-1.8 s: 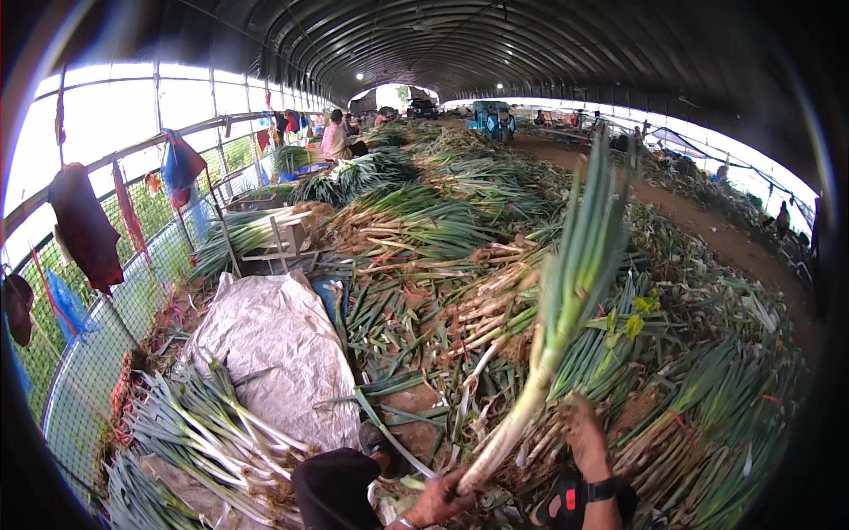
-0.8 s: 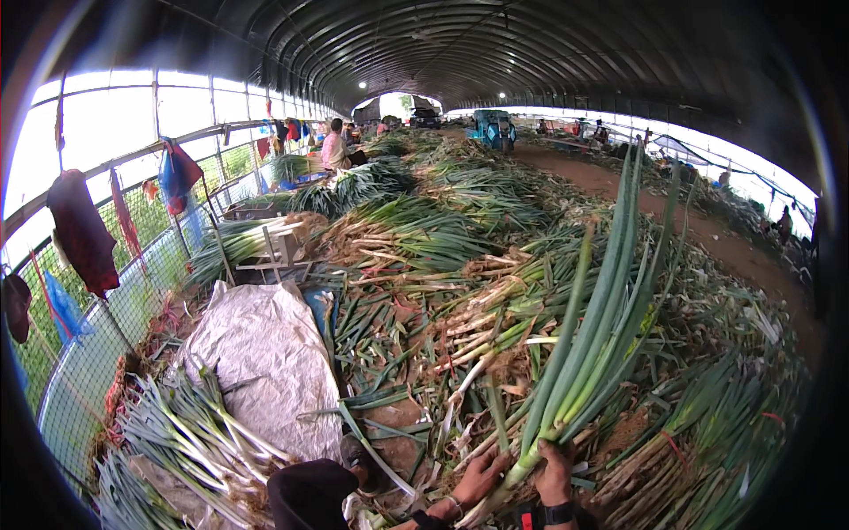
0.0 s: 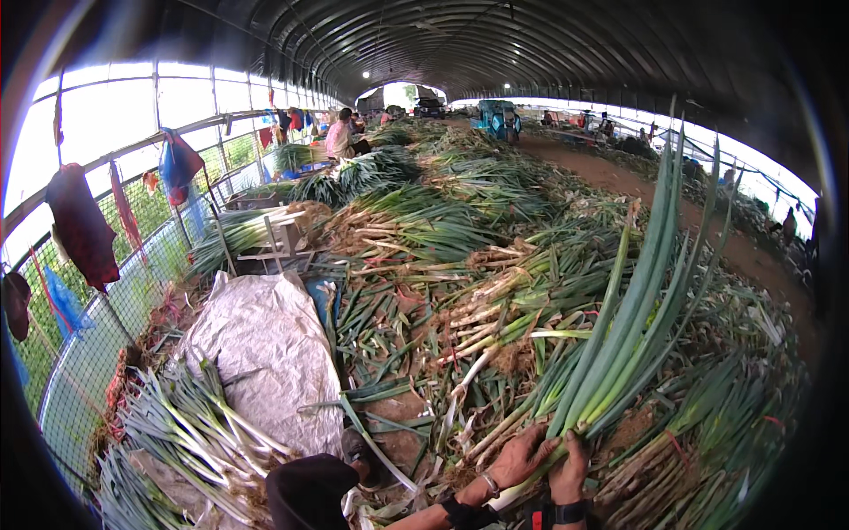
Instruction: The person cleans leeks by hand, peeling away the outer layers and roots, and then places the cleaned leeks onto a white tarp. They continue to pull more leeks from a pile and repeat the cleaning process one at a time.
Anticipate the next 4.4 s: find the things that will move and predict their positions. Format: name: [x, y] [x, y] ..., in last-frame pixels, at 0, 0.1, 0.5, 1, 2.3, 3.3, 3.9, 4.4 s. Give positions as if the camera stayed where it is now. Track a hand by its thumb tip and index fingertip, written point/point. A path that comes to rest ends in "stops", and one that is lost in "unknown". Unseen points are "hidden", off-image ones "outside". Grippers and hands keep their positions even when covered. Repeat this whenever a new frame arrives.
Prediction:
leek with long green leaves: [566, 427] [574, 426] [602, 433] [589, 431] [591, 456] [626, 446] [609, 457] [593, 468]
left hand: [558, 441]/[551, 428] [542, 433]/[540, 434] [459, 470]/[441, 455] [547, 466]/[546, 449] [424, 462]/[432, 448] [459, 455]/[466, 428] [418, 473]/[412, 442] [409, 529]/[419, 524]
right hand: [568, 437]/[574, 421] [572, 438]/[575, 422] [601, 432]/[599, 417] [581, 434]/[584, 420] [632, 427]/[620, 422] [662, 422]/[653, 425] [677, 431]/[665, 432] [645, 428]/[636, 435]

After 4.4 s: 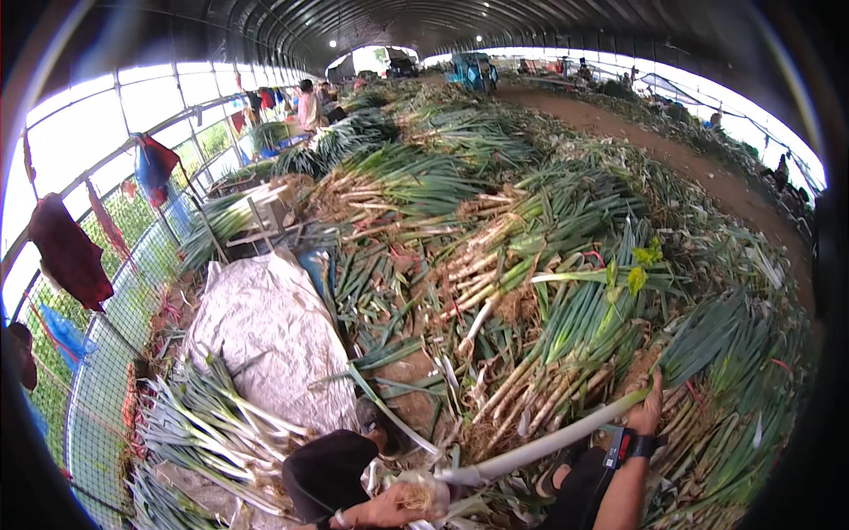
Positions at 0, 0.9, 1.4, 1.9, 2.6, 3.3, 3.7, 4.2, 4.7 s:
leek with long green leaves: [613, 411] [612, 392] [612, 385] [628, 385] [606, 391] [610, 389] [415, 431] [162, 409] [206, 436]
left hand: [436, 494]/[445, 488] [252, 509]/[256, 494] [497, 417]/[495, 400] [410, 459]/[411, 445] [436, 425]/[432, 413] [420, 457]/[422, 434] [334, 511]/[325, 493] [235, 488]/[243, 495] [255, 467]/[255, 474]
right hand: [659, 366]/[650, 375] [674, 372]/[662, 364] [661, 363]/[651, 371] [680, 370]/[674, 367] [675, 365]/[668, 357] [682, 371]/[667, 362] [535, 355]/[518, 356] [373, 376]/[369, 356] [484, 413]/[482, 408]

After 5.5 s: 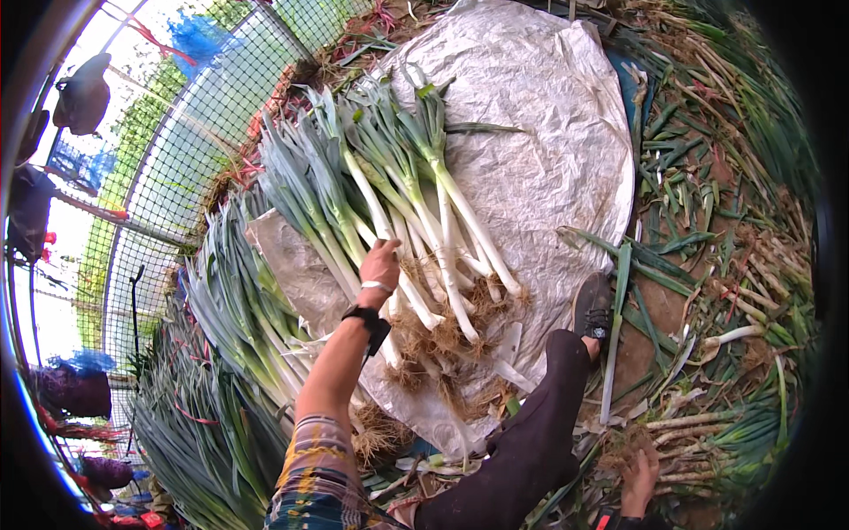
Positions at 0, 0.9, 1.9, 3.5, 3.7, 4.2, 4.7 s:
leek with long green leaves: [356, 225] [380, 214] hidden hidden hidden hidden hidden
leek with thick green top: hidden hidden [694, 400] [712, 511] [697, 520] [693, 528] outside
left hand: [393, 256]/[396, 246] [434, 329]/[431, 296] [643, 428]/[645, 411] unknown
right hand: [642, 451]/[645, 441] [656, 489]/[663, 475] unknown

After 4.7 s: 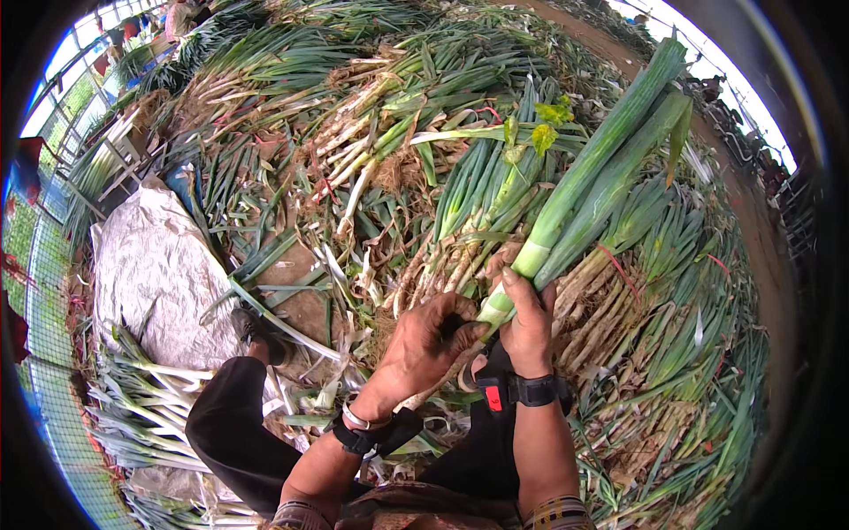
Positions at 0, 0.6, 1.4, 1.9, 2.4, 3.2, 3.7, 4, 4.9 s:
leek with thick green top: [517, 278] [470, 284] [492, 281] [522, 300] [520, 266] [532, 330] [518, 300] [517, 325] [491, 422]
left hand: [481, 333]/[469, 315] [418, 321]/[407, 315] [395, 374]/[390, 361] [234, 441]/[222, 426] [203, 459]/[182, 430] [363, 376]/[375, 361] [219, 348]/[215, 326] [345, 401]/[345, 373] [285, 457]/[258, 425]
right hand: [511, 272]/[510, 255] [515, 284]/[479, 249] [510, 244]/[498, 243] [586, 240]/[580, 250] [596, 231]/[587, 234] [630, 263]/[617, 256] [615, 256]/[605, 246] [601, 265]/[585, 240] [703, 277]/[689, 250]

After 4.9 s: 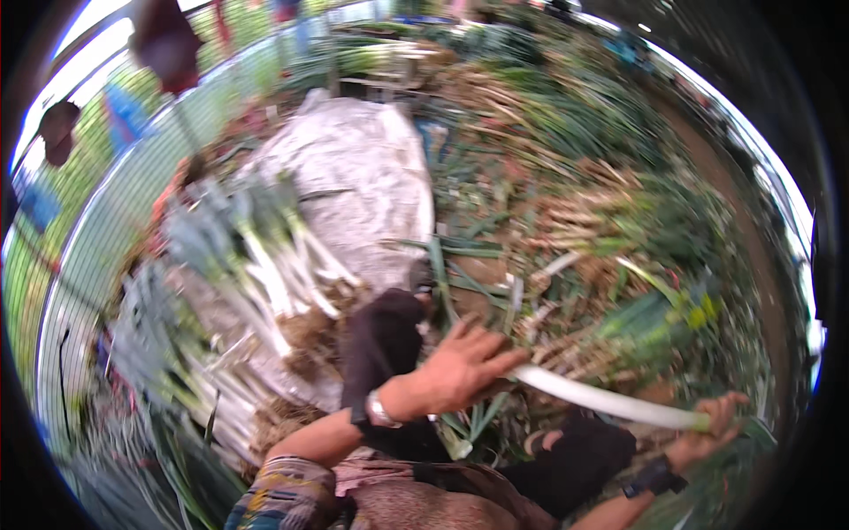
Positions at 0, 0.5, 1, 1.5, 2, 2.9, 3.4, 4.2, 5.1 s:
leek with thick green top: [657, 415] [227, 218] hidden hidden hidden hidden hidden hidden hidden
leek with broad leaves and curved stalk: hidden hidden [620, 324] [588, 336] [671, 278] [641, 343] [661, 360] [691, 346] [671, 365]
left hand: [498, 385]/[520, 349] [319, 327]/[323, 329] [504, 243]/[510, 217] [544, 364]/[533, 358] [558, 300]/[547, 303] [541, 409]/[547, 385] [551, 356]/[546, 359] [581, 405]/[574, 399] [523, 422]/[524, 411]
right hand: [744, 414]/[745, 395] [564, 251]/[554, 185] [656, 359]/[654, 347] [688, 402]/[682, 397] [626, 345]/[615, 335] [656, 339]/[655, 331] [680, 352]/[688, 346] [680, 361]/[677, 356] [687, 360]/[676, 343]

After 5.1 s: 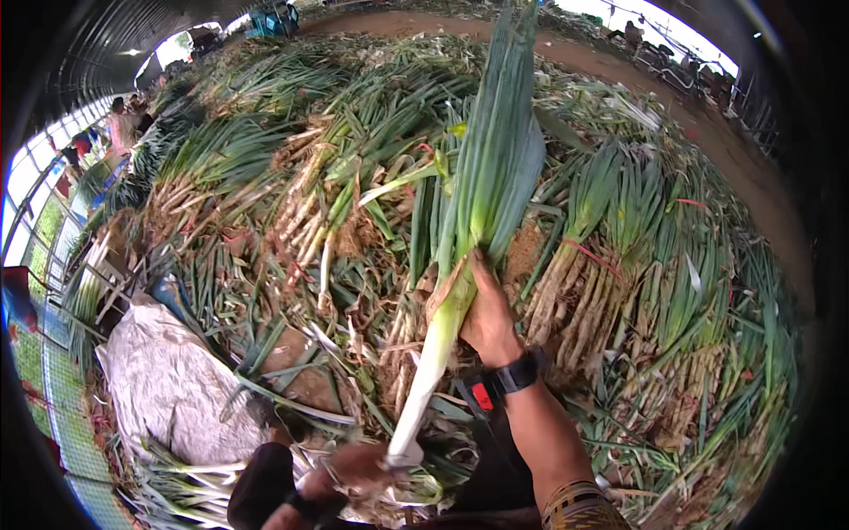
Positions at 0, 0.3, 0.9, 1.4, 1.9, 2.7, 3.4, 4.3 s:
leek with broad leaves and curved stalk: [460, 291] [451, 302] [430, 332] [519, 313] [523, 317] [490, 354] [547, 336] [479, 491]
left hand: [404, 473]/[403, 453] [435, 324]/[422, 293] [420, 370]/[402, 340] [259, 359]/[269, 365] [305, 444]/[279, 375] outside [380, 457]/[351, 428] [177, 450]/[189, 443]
right hand: [477, 259]/[451, 249] [461, 286]/[435, 277] [452, 297]/[428, 279] [576, 258]/[552, 252] [594, 254]/[579, 251] [558, 249]/[547, 260] [683, 280]/[674, 271] [682, 369]/[673, 323]

